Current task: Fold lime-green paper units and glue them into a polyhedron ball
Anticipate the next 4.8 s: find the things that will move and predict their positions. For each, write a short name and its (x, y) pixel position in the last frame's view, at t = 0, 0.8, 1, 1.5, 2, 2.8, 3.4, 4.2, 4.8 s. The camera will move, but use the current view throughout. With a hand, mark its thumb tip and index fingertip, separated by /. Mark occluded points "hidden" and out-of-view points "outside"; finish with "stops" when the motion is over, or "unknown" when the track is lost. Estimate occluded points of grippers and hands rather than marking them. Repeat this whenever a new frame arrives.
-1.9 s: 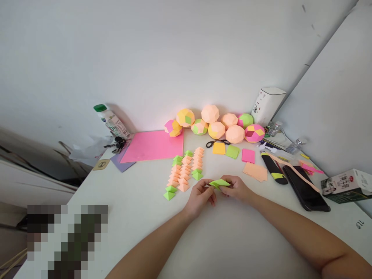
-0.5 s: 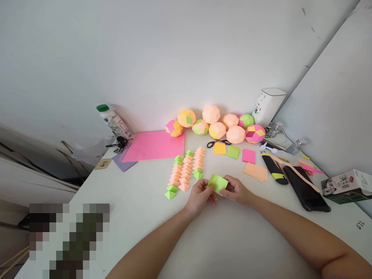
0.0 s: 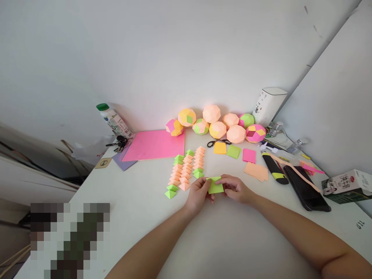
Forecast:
left hand: (212, 179)/(212, 184) (213, 180)/(214, 184) (214, 181)/(215, 185) (220, 185)/(218, 189) (220, 185)/(218, 190) (216, 182)/(218, 186) (220, 186)/(218, 191) stops
right hand: (223, 192)/(217, 186) (220, 190)/(217, 185) (220, 186)/(218, 187) (220, 186)/(222, 190) (220, 186)/(222, 189) (220, 185)/(222, 189) (220, 187)/(223, 191) (220, 190)/(221, 191) (224, 188)/(227, 189)

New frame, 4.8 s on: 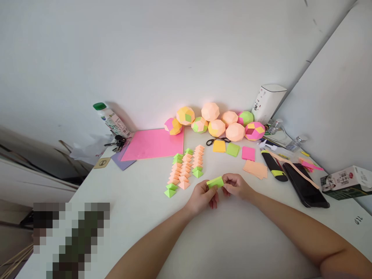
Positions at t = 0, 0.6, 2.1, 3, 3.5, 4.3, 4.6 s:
left hand: (219, 185)/(216, 189) (220, 187)/(217, 191) (212, 179)/(207, 178) (217, 183)/(214, 189) (219, 185)/(216, 184) (218, 186)/(215, 182) (219, 190)/(219, 177)
right hand: (223, 186)/(226, 187) (220, 187)/(223, 190) (224, 187)/(216, 179) (219, 185)/(226, 188) (219, 185)/(224, 189) stops

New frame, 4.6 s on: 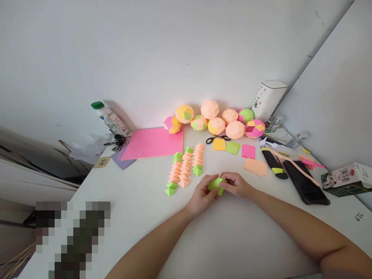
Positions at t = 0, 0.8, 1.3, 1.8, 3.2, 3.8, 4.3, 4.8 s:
left hand: (219, 188)/(219, 175) (218, 185)/(220, 180) (218, 185)/(222, 182) (219, 186)/(224, 181) (220, 183)/(218, 182) (218, 182)/(216, 186) stops
right hand: (220, 184)/(222, 188) (220, 182)/(222, 180) (220, 181)/(222, 181) (220, 181)/(222, 182) (219, 182)/(217, 183) stops

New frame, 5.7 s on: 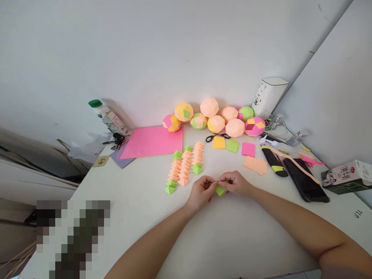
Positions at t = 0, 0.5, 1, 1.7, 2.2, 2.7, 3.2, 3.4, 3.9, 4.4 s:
lime-green folded paper piece: (220, 189) (220, 188) (219, 187) (219, 182) (217, 184) (215, 181) (214, 180) (215, 180) (217, 182) (217, 184)
left hand: (219, 181)/(215, 185) (217, 182)/(213, 186) (217, 180)/(213, 184) (208, 174)/(206, 179) (211, 176)/(207, 174) (214, 181)/(211, 177) (214, 183)/(213, 172) (215, 183)/(214, 174) (215, 181)/(218, 179) (217, 182)/(221, 180)
right hand: (219, 183)/(218, 186) (222, 181)/(224, 184) (219, 181)/(220, 184) (221, 175)/(222, 178) (220, 178)/(218, 180) (219, 183)/(214, 173) (219, 183)/(220, 182) (219, 182)/(222, 183) (221, 179)/(223, 179) (220, 179)/(218, 175)

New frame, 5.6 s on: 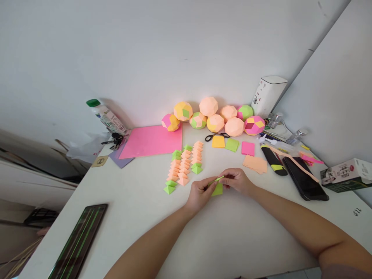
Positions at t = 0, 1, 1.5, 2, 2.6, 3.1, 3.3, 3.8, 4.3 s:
left hand: (217, 182)/(221, 178) (216, 182)/(220, 180) (216, 181)/(219, 181) (218, 181)/(218, 182) (218, 181)/(218, 183) (217, 181)/(215, 184) (216, 180)/(215, 185) (214, 177)/(213, 188) (213, 179)/(215, 183)

